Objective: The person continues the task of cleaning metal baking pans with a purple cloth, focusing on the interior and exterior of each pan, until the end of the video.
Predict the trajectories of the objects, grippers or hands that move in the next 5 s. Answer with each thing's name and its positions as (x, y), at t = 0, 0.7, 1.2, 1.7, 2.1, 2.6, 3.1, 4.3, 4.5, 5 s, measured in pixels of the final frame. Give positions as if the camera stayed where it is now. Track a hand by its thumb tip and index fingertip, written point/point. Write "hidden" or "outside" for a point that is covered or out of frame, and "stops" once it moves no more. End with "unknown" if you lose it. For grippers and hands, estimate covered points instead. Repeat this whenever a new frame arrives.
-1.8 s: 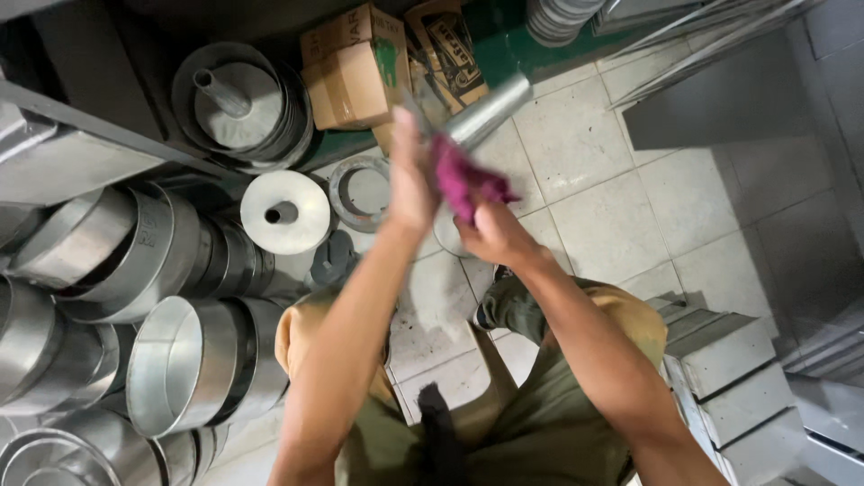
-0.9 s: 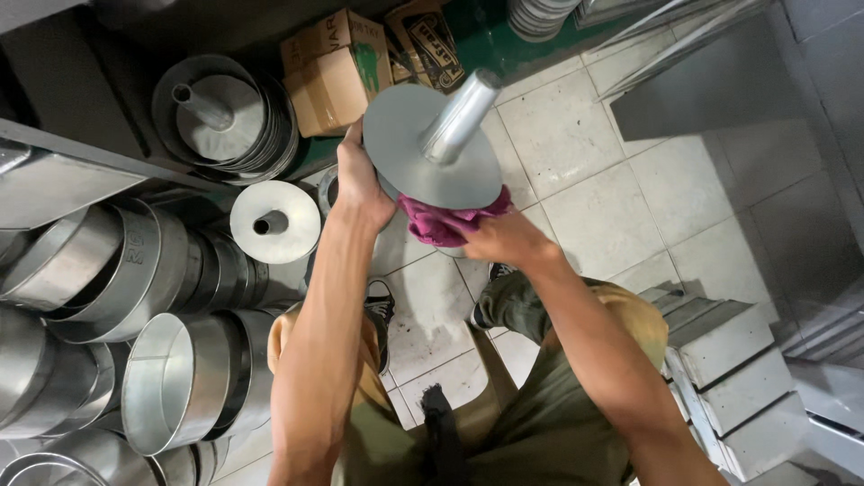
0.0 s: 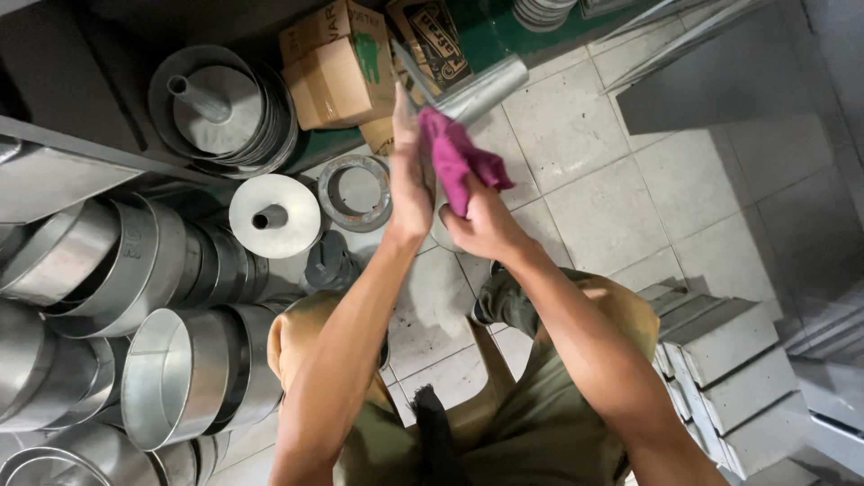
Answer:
purple cloth: (459, 159) (443, 172) (452, 160) (445, 193) (458, 200) (526, 135) (501, 119) (459, 182) (460, 182) (516, 121)
pair of nested metal tube pan inserts: (429, 119) (422, 126) (452, 113) (454, 112) (457, 102) (344, 93) (374, 97) (401, 120) (404, 121) (392, 122)
left hand: (399, 134)/(400, 89) (396, 133)/(419, 142) (416, 114)/(408, 97) (413, 132)/(433, 145) (406, 143)/(429, 142) (301, 148)/(321, 145) (333, 128)/(335, 127) (464, 154)/(416, 144) (460, 144)/(420, 146) (370, 103)/(393, 131)
right hand: (446, 216)/(446, 211) (428, 218)/(420, 186) (449, 194)/(439, 169) (458, 213)/(433, 191) (486, 198)/(463, 172) (539, 151)/(563, 106) (490, 148)/(524, 98) (458, 162)/(455, 160) (457, 159)/(457, 156) (570, 96)/(568, 87)

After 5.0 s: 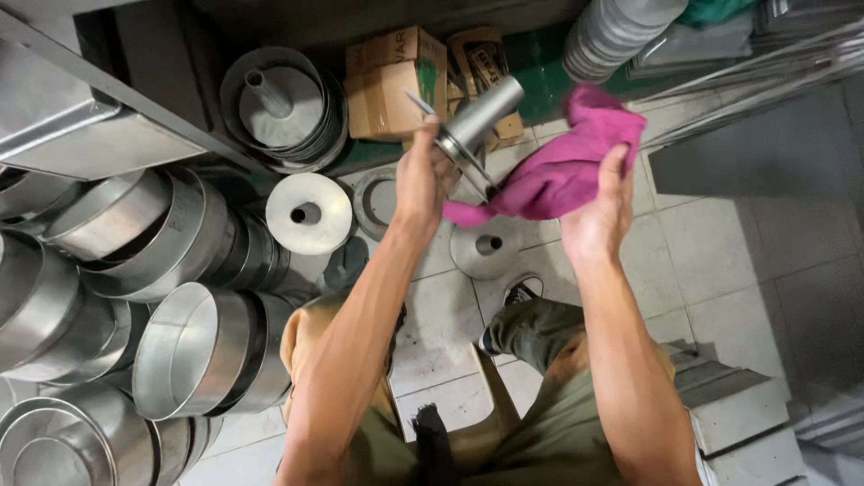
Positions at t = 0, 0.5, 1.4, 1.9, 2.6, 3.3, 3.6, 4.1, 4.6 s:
purple cloth: (567, 162) (591, 152) (508, 174) (494, 172) (497, 199) (509, 192) (549, 168) (584, 156) (530, 211)
pair of nested metal tube pan inserts: (454, 144) (429, 108) (445, 120) (427, 118) (467, 116) (460, 125) (455, 161) (430, 134) (466, 161)
left hand: (438, 125)/(452, 152) (356, 116)/(409, 97) (405, 141)/(442, 109) (420, 143)/(411, 128) (440, 158)/(445, 130) (384, 117)/(427, 118) (377, 134)/(408, 132) (349, 146)/(382, 134) (395, 141)/(429, 138)
right hand: (625, 146)/(619, 138) (670, 178)/(636, 137) (485, 227)/(483, 208) (492, 222)/(482, 201) (462, 238)/(461, 226) (486, 212)/(477, 193) (518, 202)/(515, 167) (577, 187)/(606, 163) (511, 240)/(502, 242)

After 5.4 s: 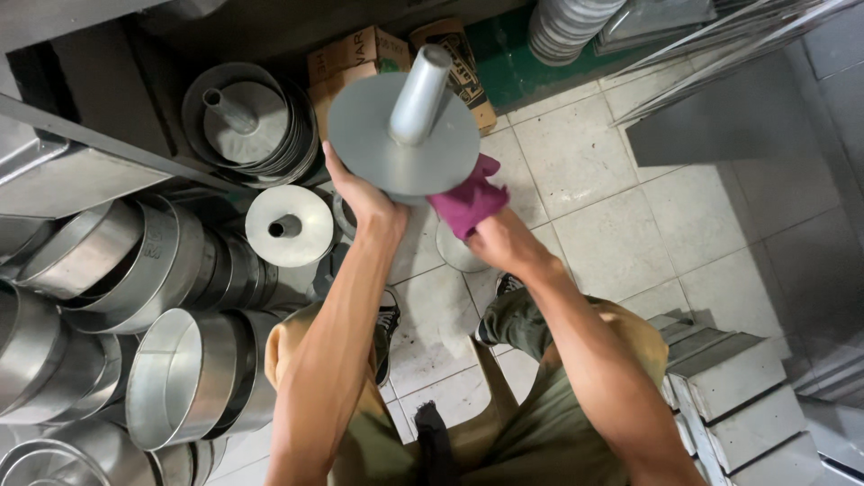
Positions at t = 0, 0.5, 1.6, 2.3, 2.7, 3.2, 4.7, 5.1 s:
purple cloth: (470, 200) (531, 141) (513, 214) (573, 145) (560, 155) (542, 165) (472, 194) (485, 180)
pair of nested metal tube pan inserts: (404, 135) (385, 114) (533, 127) (447, 122) (489, 167) (472, 181) (422, 169) (444, 172)
left hand: (325, 143)/(355, 130) (334, 100)/(354, 94) (390, 130)/(375, 123) (368, 119)/(405, 110) (397, 128)/(464, 134) (459, 206)/(468, 182) (428, 190)/(424, 186) (452, 191)/(448, 185)
right hand: (460, 237)/(457, 234) (609, 149)/(588, 125) (530, 192)/(522, 180) (582, 155)/(587, 146) (543, 148)/(532, 162) (530, 152)/(512, 164) (468, 231)/(459, 239) (466, 194)/(459, 195)

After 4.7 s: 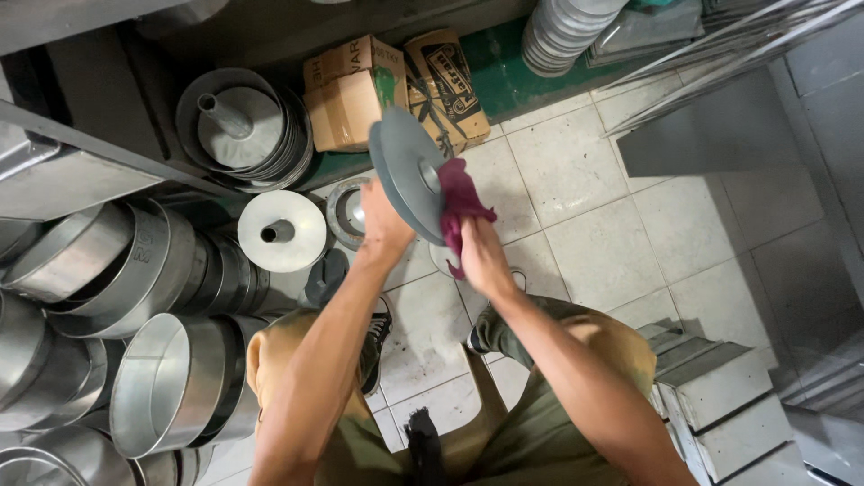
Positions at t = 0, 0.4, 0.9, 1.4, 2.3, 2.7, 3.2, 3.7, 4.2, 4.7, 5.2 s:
purple cloth: (462, 203) (475, 188) (481, 230) (498, 182) (432, 180) (482, 177) (494, 186) (486, 208) (566, 135) (511, 111) (490, 146)
pair of nested metal tube pan inserts: (413, 177) (435, 180) (464, 208) (401, 150) (441, 205) (380, 152) (453, 132) (430, 131) (443, 146) (443, 166) (461, 209)
left hand: (419, 197)/(415, 194) (442, 199)/(439, 193) (445, 208)/(450, 204) (407, 184)/(374, 145) (457, 234)/(446, 235) (419, 180)/(385, 189) (338, 126)/(356, 130) (336, 120)/(390, 108) (356, 118)/(400, 126) (374, 128)/(416, 138) (420, 158)/(442, 172)
right hand: (458, 238)/(449, 246) (456, 202)/(449, 203) (477, 204)/(458, 217) (507, 201)/(506, 192) (457, 221)/(437, 179) (506, 190)/(494, 174) (503, 175)/(516, 166) (493, 165)/(493, 166) (594, 153)/(590, 141) (500, 194)/(482, 153) (488, 218)/(470, 176)

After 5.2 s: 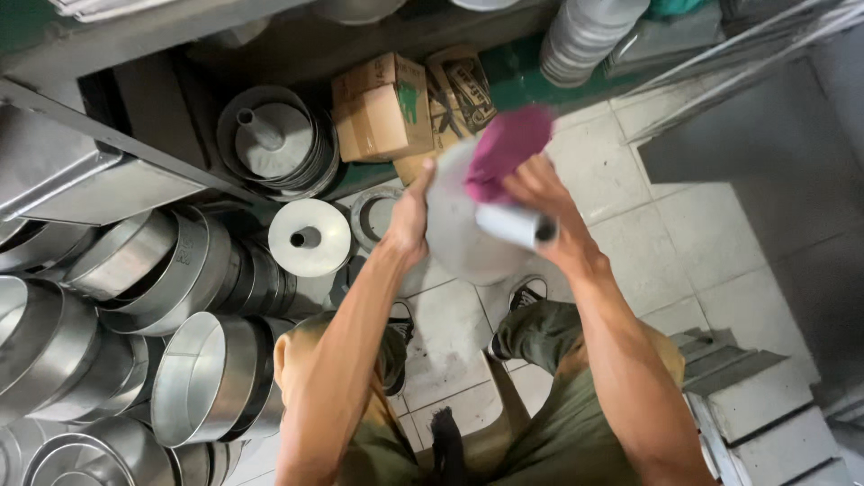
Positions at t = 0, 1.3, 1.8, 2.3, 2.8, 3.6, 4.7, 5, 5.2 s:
purple cloth: (508, 151) (489, 170) (512, 181) (409, 224) (284, 237) (455, 212) (530, 175) (539, 183) (535, 177)
pair of nested metal tube pan inserts: (479, 213) (461, 156) (375, 159) (397, 194) (319, 233) (299, 241) stops
stack of small metal tube pan inserts: (479, 257) (479, 257) (479, 257) (479, 257) (479, 257) (479, 257) (480, 248) (477, 238) (473, 213)
left hand: (440, 163)/(461, 177) (457, 185)/(447, 159) (269, 210)/(312, 183) (304, 227)/(336, 214) (290, 292)/(273, 279) (364, 246)/(364, 235) (497, 258)/(492, 257) (484, 245)/(486, 233) (475, 225)/(478, 205)
right hand: (506, 221)/(488, 180) (485, 189)/(480, 169) (551, 160)/(558, 139) (382, 227)/(393, 184) (309, 262)/(282, 243) (455, 199)/(445, 183) (538, 179)/(532, 152) (547, 177)/(540, 153) (545, 175)/(539, 149)

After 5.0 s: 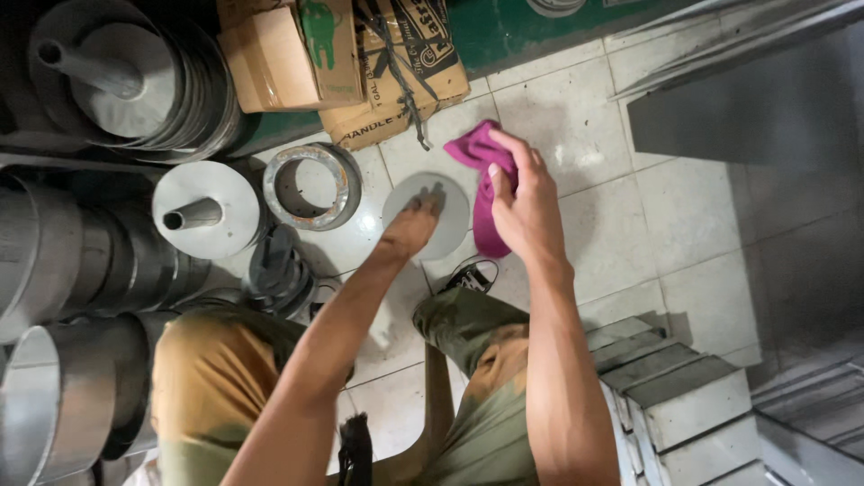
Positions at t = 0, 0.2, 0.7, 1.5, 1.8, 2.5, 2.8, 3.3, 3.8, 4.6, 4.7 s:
purple cloth: (487, 182) (483, 172) (507, 229) (457, 248) (457, 245) (455, 245) (448, 246) (448, 261) (439, 261) stops
stack of small metal tube pan inserts: (425, 216) (419, 189) (419, 167) (408, 179) (432, 153) (425, 161) (426, 155) (390, 164) (386, 159) (395, 175) (398, 175)
left hand: (431, 227)/(436, 211) (421, 205)/(424, 179) (350, 170)/(342, 167) (353, 154)/(328, 144) (439, 223)/(416, 183) (407, 201)/(399, 194) (399, 198)/(397, 197) (371, 187)/(359, 185) (388, 190)/(377, 195) (382, 197)/(375, 202) (394, 182)/(373, 176)
right hand: (499, 175)/(493, 139) (497, 171)/(492, 133) (488, 170)/(494, 175) (438, 203)/(448, 218) (446, 195)/(453, 207) (445, 204)/(450, 216) (436, 201)/(442, 205) (400, 204)/(410, 221) (404, 215)/(415, 224) (417, 219)/(424, 229) (422, 220)/(431, 230)

